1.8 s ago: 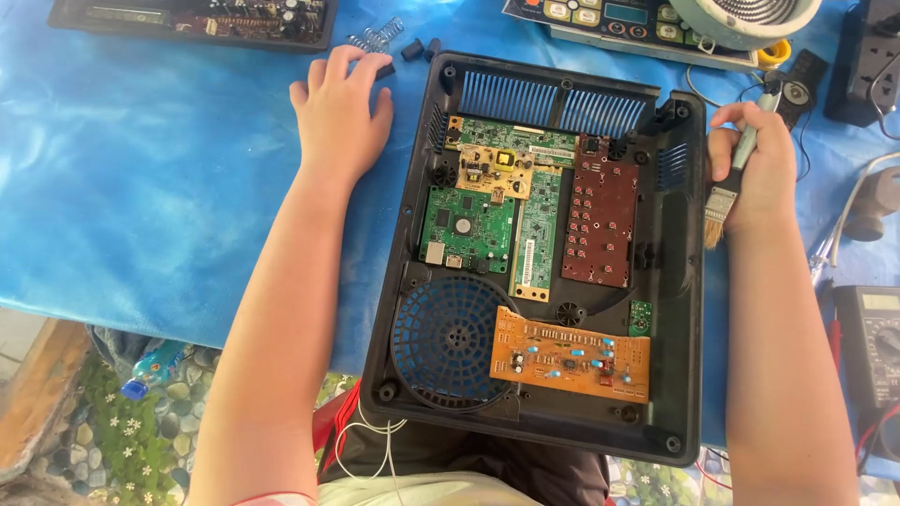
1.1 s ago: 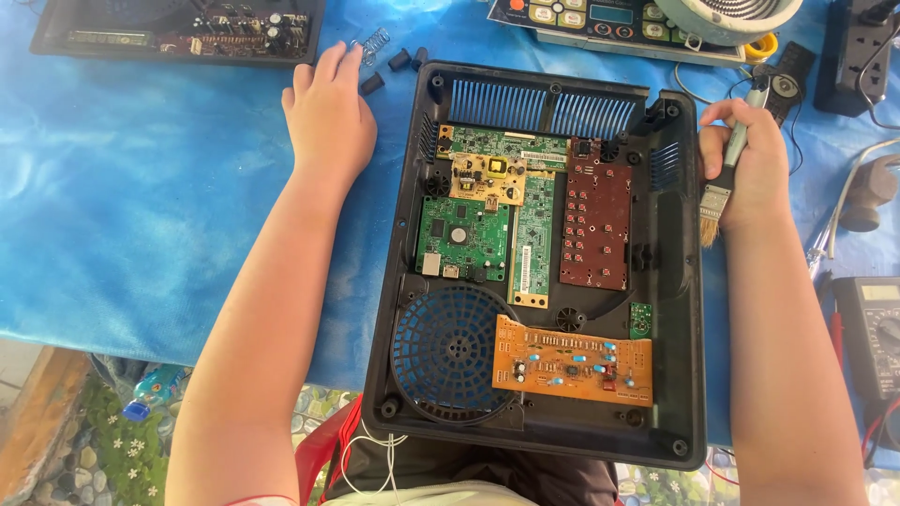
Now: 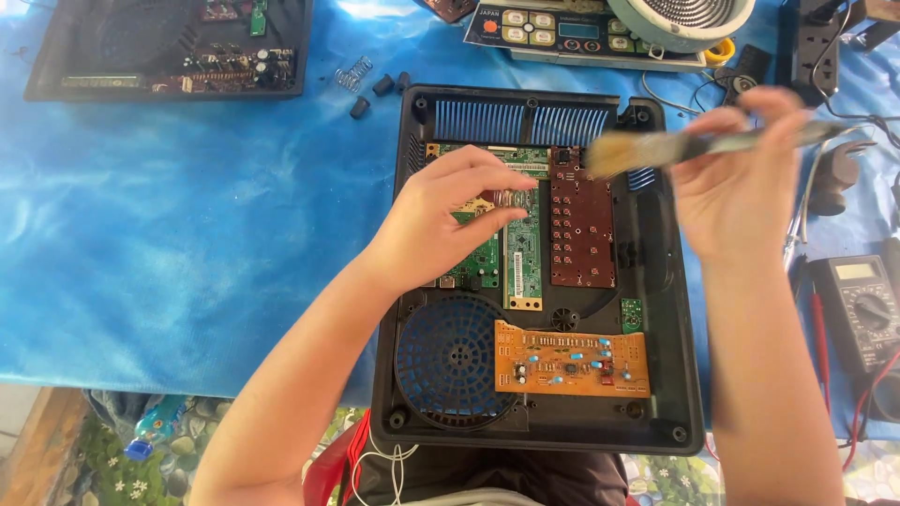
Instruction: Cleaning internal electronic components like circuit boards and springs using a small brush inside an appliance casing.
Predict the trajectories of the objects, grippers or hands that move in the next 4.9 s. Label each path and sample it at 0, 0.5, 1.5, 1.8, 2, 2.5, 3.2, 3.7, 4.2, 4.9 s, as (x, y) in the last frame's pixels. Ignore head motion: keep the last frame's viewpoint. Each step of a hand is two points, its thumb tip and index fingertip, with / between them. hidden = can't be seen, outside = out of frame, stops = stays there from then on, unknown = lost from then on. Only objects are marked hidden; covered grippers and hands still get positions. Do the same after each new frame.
small paintbrush with grey handle: (714, 143) (626, 185) (623, 175) (639, 177) (629, 164) (618, 189) (654, 158) (661, 155) (668, 162) (624, 238)
metal coil spring: (509, 200) (494, 178) (501, 174) (490, 165) (501, 181) (499, 170) (550, 308) (550, 309) (536, 289) (477, 169)
left hand: (519, 211)/(532, 186) (495, 195)/(519, 142) (499, 193)/(513, 153) (490, 183)/(499, 151) (502, 199)/(511, 168) (496, 192)/(512, 152) (504, 234)/(507, 219) (526, 312)/(556, 296) (536, 299)/(527, 284) (491, 169)/(461, 186)
right hand: (796, 116)/(751, 103) (655, 191)/(639, 173) (633, 167)/(628, 161) (681, 171)/(665, 162) (645, 163)/(639, 156) (645, 187)/(625, 176) (678, 140)/(669, 143) (684, 131)/(664, 141) (699, 136)/(682, 149) (538, 263)/(549, 221)

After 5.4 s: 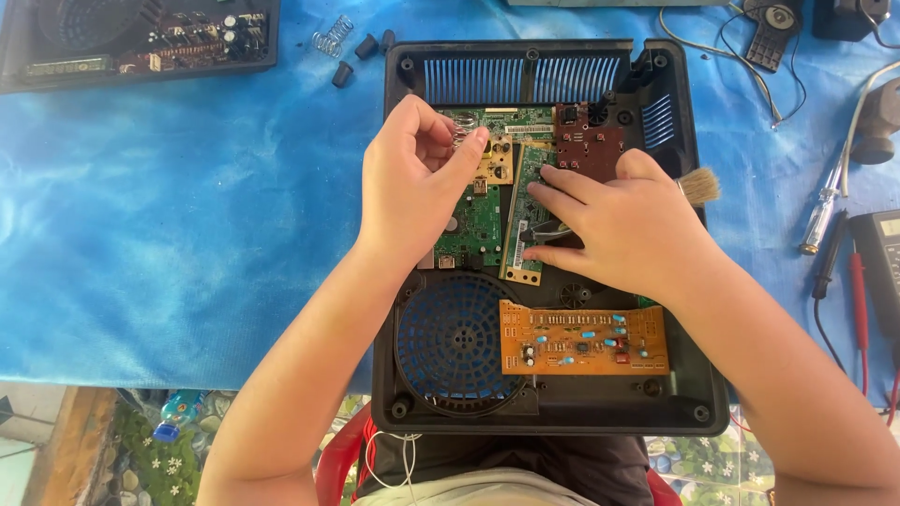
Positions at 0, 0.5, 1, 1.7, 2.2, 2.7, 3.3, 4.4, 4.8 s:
small paintbrush with grey handle: (619, 212) (620, 213) (621, 214) (623, 215) (624, 215) (655, 203) (652, 207) (671, 172) (653, 173)
metal coil spring: (465, 131) (465, 128) (467, 134) (477, 139) (480, 135) (476, 134) (477, 137) (512, 168) (510, 171)
left hand: (482, 132)/(447, 153) (480, 130)/(446, 152) (484, 133)/(449, 151) (495, 142)/(463, 139) (496, 141)/(477, 123) (491, 140)/(484, 125) (493, 145)/(487, 131) (507, 169)/(534, 136) (508, 175)/(541, 145)
right hand: (526, 254)/(533, 183) (532, 256)/(529, 201) (525, 263)/(528, 200) (531, 254)/(533, 201) (533, 253)/(534, 195) (592, 204)/(582, 164) (590, 213)/(578, 164) (715, 159)/(654, 165) (682, 156)/(634, 177)

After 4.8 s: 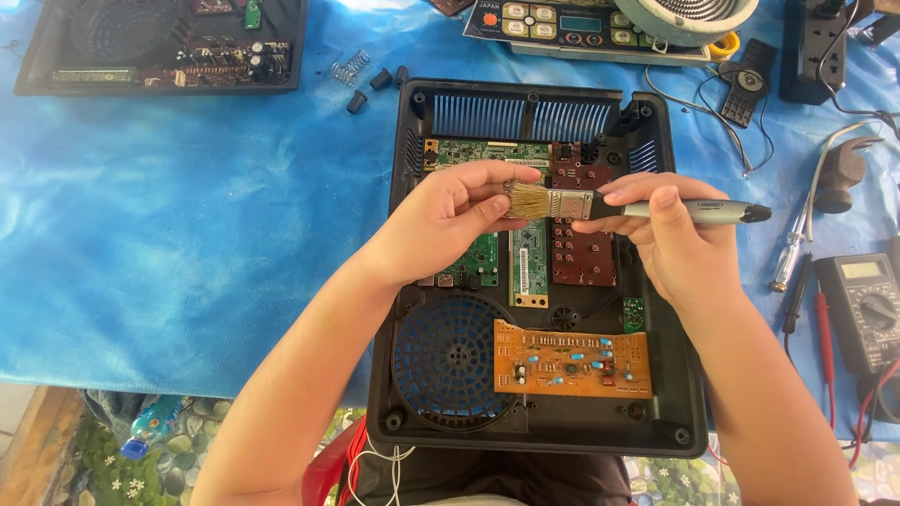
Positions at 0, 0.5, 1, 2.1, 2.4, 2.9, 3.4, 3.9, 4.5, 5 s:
small paintbrush with grey handle: (637, 208) (637, 209) (634, 207) (636, 209) (640, 205) (640, 216) (656, 216) (651, 209) (656, 211) (654, 215)
left hand: (508, 202)/(539, 178) (509, 206)/(542, 183) (506, 202)/(538, 175) (504, 197)/(527, 165) (507, 196)/(530, 168) (507, 201)/(534, 170) (516, 207)/(511, 173) (512, 200)/(528, 165) (510, 199)/(534, 179) (511, 201)/(530, 188)
right hand: (663, 194)/(620, 211) (666, 197)/(620, 207) (661, 194)/(616, 204) (663, 207)/(617, 208) (672, 200)/(624, 203) (668, 212)/(617, 213) (702, 210)/(645, 219) (694, 202)/(639, 207) (697, 207)/(641, 213) (684, 212)/(630, 210)

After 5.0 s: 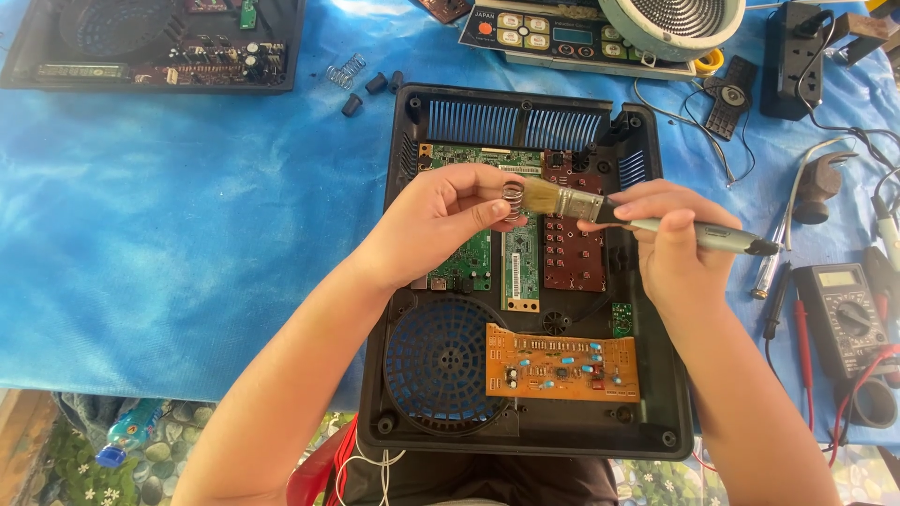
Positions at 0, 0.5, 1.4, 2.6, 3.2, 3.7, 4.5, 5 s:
left hand: (507, 206)/(526, 193) (501, 202)/(531, 180) (499, 197)/(520, 190) (514, 222)/(534, 195) (518, 228)/(511, 206) (508, 216)/(522, 187) (495, 191)/(516, 165) (501, 200)/(516, 187)
right hand: (675, 219)/(622, 216) (657, 213)/(615, 217) (685, 217)/(628, 225) (671, 217)/(619, 226) (670, 201)/(623, 211) (673, 215)/(622, 226) (691, 200)/(635, 212) (664, 207)/(618, 214)

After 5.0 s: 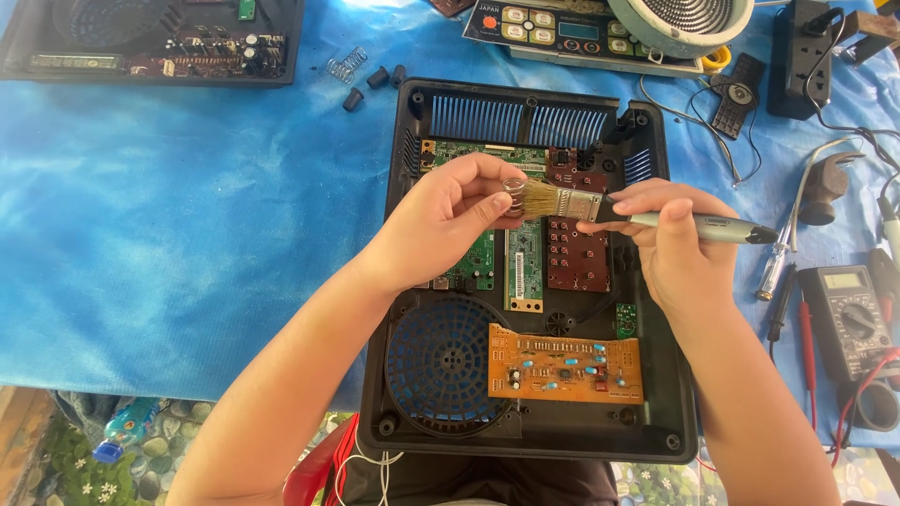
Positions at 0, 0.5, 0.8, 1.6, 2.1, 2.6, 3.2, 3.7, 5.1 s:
right hand: (673, 208)/(625, 214) (682, 216)/(630, 221) (688, 210)/(631, 215) (687, 214)/(624, 223) (713, 208)/(642, 216) (695, 207)/(632, 214) (692, 210)/(626, 219) (690, 207)/(628, 216) (681, 210)/(623, 216)

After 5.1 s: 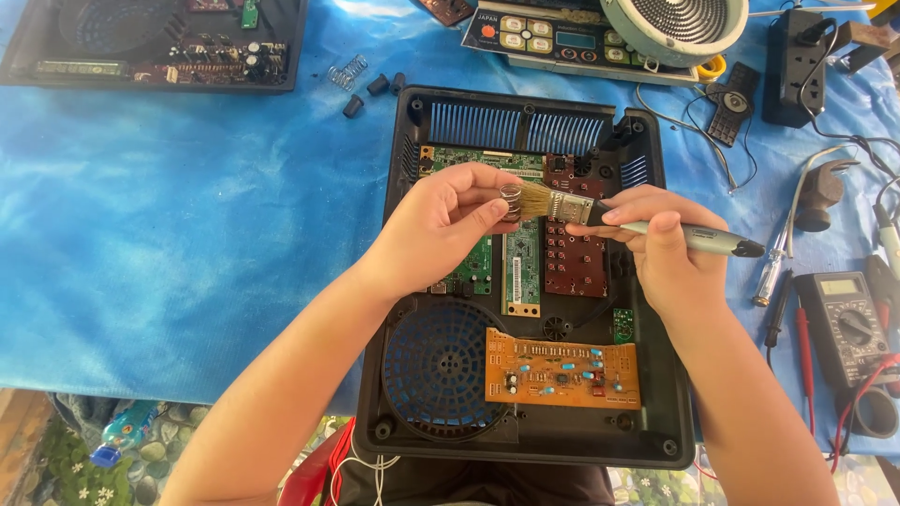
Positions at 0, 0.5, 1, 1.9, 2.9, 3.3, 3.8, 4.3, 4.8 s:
small paintbrush with grey handle: (636, 225) (639, 234) (619, 277) (616, 273) (617, 320) stops
metal coil spring: (512, 201) (517, 201) (547, 241) (564, 254) (566, 330) stops
left hand: (499, 201)/(519, 185) (506, 205)/(522, 189) (539, 253)/(549, 211) (460, 166)/(477, 167) (469, 170)/(483, 174) stops
right hand: (676, 217)/(620, 223) (689, 224)/(612, 238) (550, 274)/(559, 231) (557, 260)/(588, 267) (557, 352)/(559, 327) (559, 340)/(548, 322) (555, 344)/(548, 320) (577, 338)/(552, 322) (550, 349)/(545, 319)

